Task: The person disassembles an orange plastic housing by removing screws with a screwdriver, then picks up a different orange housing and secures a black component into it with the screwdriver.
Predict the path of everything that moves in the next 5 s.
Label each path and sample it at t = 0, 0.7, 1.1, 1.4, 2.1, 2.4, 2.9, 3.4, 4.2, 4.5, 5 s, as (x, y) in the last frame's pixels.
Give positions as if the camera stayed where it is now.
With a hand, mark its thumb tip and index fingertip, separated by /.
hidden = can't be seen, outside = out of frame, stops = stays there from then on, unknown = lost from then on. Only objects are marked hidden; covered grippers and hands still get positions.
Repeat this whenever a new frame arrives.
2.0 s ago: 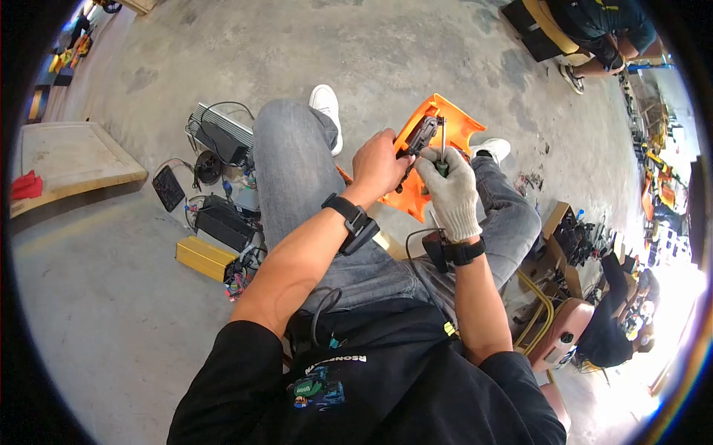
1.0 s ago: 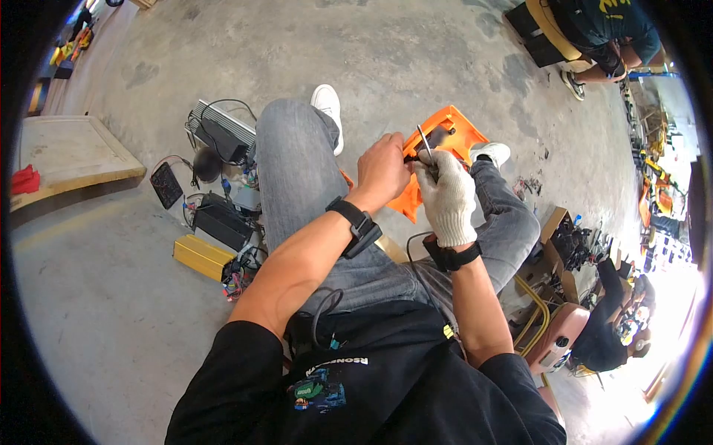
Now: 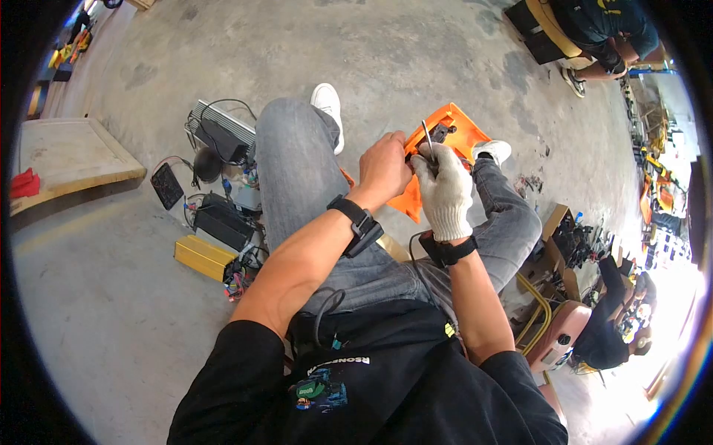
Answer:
orange plastic housing with black wired component: (440, 140) (440, 142) (439, 143) (438, 142) (431, 154) (432, 155) (430, 156) stops
green-handled screwdriver: (432, 156) (432, 160) (429, 160) (430, 160) (444, 177) (444, 195) (447, 189) (445, 189) (444, 187) (446, 182) (444, 179)
right hand: (415, 161)/(424, 152) (421, 164)/(426, 152) (418, 165)/(425, 154) (415, 163)/(424, 153) (438, 194)/(445, 175) (445, 216)/(451, 189) (455, 215)/(457, 192) (452, 214)/(455, 192) (452, 214)/(454, 191) (454, 210)/(457, 187) (458, 206)/(473, 177)

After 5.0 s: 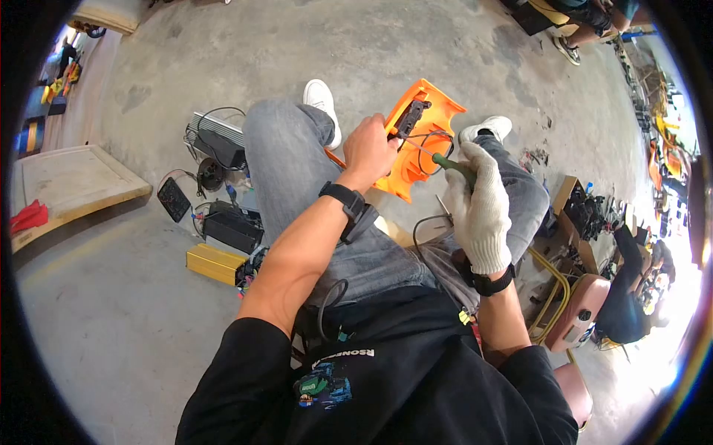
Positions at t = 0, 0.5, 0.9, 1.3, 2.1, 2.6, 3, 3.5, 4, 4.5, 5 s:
orange plastic housing with black wired component: (418, 136) (417, 136) (416, 135) (415, 135) (414, 135) (413, 135) (414, 137) (413, 136) (413, 136) (413, 133) (411, 118)
green-handled screwdriver: (435, 157) (437, 156) (435, 156) (433, 155) (432, 155) (432, 155) (430, 157) (430, 159) (430, 158) (429, 159) (478, 147)
right hand: (452, 183)/(464, 150) (455, 175)/(474, 146) (452, 173)/(473, 144) (450, 173)/(471, 145) (451, 172)/(473, 140) (449, 176)/(466, 146) (443, 177)/(457, 150) (440, 179)/(457, 155) (441, 179)/(458, 154) (443, 176)/(462, 156) (503, 165)/(493, 154)

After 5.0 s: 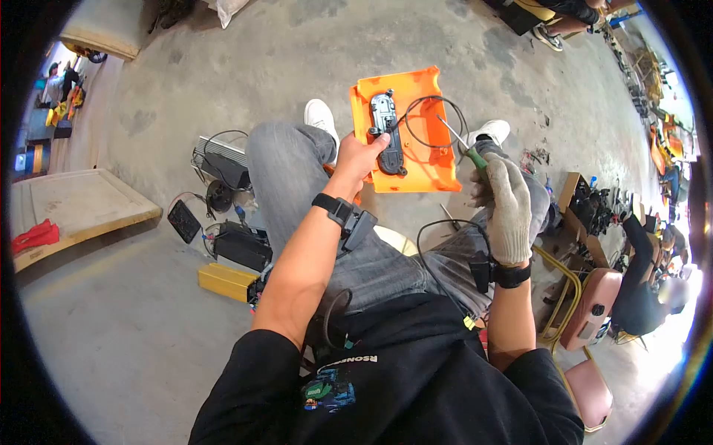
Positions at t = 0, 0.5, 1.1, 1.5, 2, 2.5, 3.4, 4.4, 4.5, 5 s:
orange plastic housing with black wired component: (405, 130) (404, 127) (402, 118) (405, 120) (377, 100) (346, 85) (304, 109) (404, 110) (412, 120) (425, 134)
green-handled screwdriver: (469, 151) (466, 166) (467, 151) (480, 154) (493, 152) (416, 157) hidden (505, 139) (509, 150) (504, 154)
left hand: (388, 136)/(386, 132) (386, 140)/(387, 136) (389, 151)/(388, 136) (393, 155)/(391, 137) (365, 134)/(363, 119) (343, 111)/(338, 99) (289, 110)/(283, 114) (385, 141)/(386, 128) (392, 149)/(392, 135) (399, 157)/(402, 136)
right hand: (494, 166)/(484, 157) (478, 179)/(470, 177) (466, 175)/(472, 165) (475, 177)/(474, 167) (496, 161)/(478, 158) (399, 161)/(403, 166) (358, 189)/(359, 191) (481, 137)/(476, 136) (485, 150)/(479, 145) (489, 152)/(484, 159)

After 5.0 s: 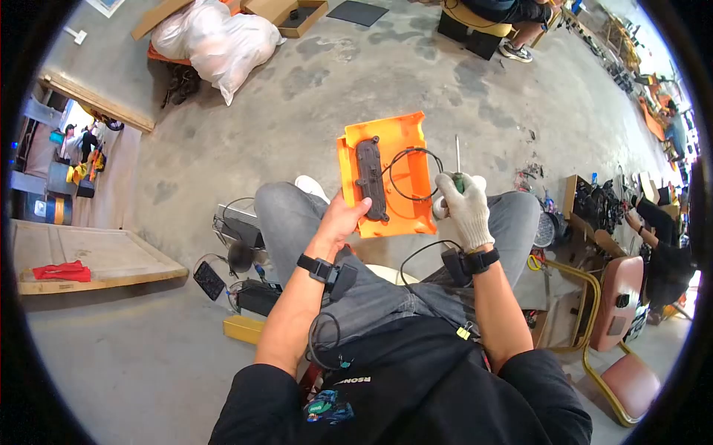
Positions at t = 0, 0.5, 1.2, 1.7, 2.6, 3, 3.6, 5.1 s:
orange plastic housing with black wired component: (390, 176) (394, 188) (392, 196) (392, 190) (388, 186) (388, 183) (391, 182) (378, 179)
green-handled screwdriver: (458, 175) (440, 179) (437, 181) (452, 174) (396, 217) (397, 214) (397, 212) hidden
left hand: (371, 199)/(372, 182) (375, 208)/(375, 192) (378, 213)/(380, 200) (378, 215)/(379, 200) (373, 212)/(370, 196) (375, 210)/(371, 192) (375, 213)/(371, 195) (368, 205)/(367, 190)
right hand: (441, 177)/(444, 184) (425, 192)/(434, 195) (424, 196)/(430, 195) (439, 180)/(438, 185) (390, 231)/(395, 227) (387, 231)/(393, 226) (385, 230)/(392, 225) (423, 206)/(429, 207)

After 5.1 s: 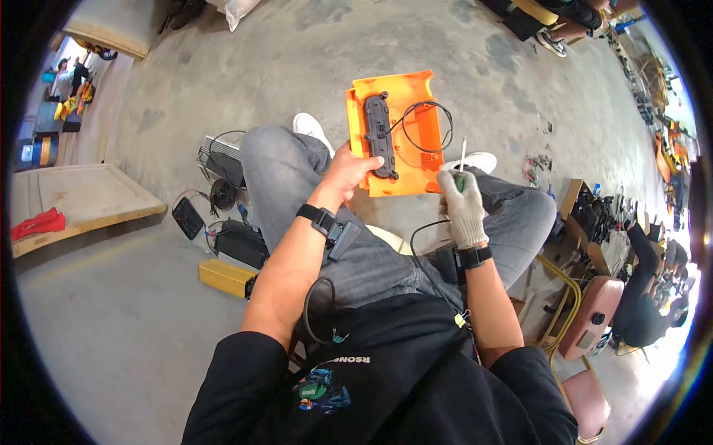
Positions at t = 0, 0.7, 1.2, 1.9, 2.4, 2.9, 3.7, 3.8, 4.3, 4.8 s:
orange plastic housing with black wired component: (397, 133) (395, 138) (389, 128) (398, 119) (403, 121) (403, 122) (403, 123) (403, 123) (398, 123) (396, 125)
green-handled screwdriver: hidden hidden hidden (447, 183) (413, 180) (412, 181) (410, 179) stops
left hand: (381, 160)/(382, 142) (389, 174)/(389, 162) (385, 164)/(385, 155) (385, 153)/(380, 142) (386, 155)/(376, 141) stops
right hand: (444, 175)/(448, 177) (449, 177)/(451, 169) (464, 173)/(461, 168) (455, 197)/(457, 181) (427, 201)/(422, 182) (426, 202)/(420, 183) (423, 203)/(417, 182) (424, 203)/(417, 182) (420, 185)/(420, 162) (426, 189)/(430, 161)

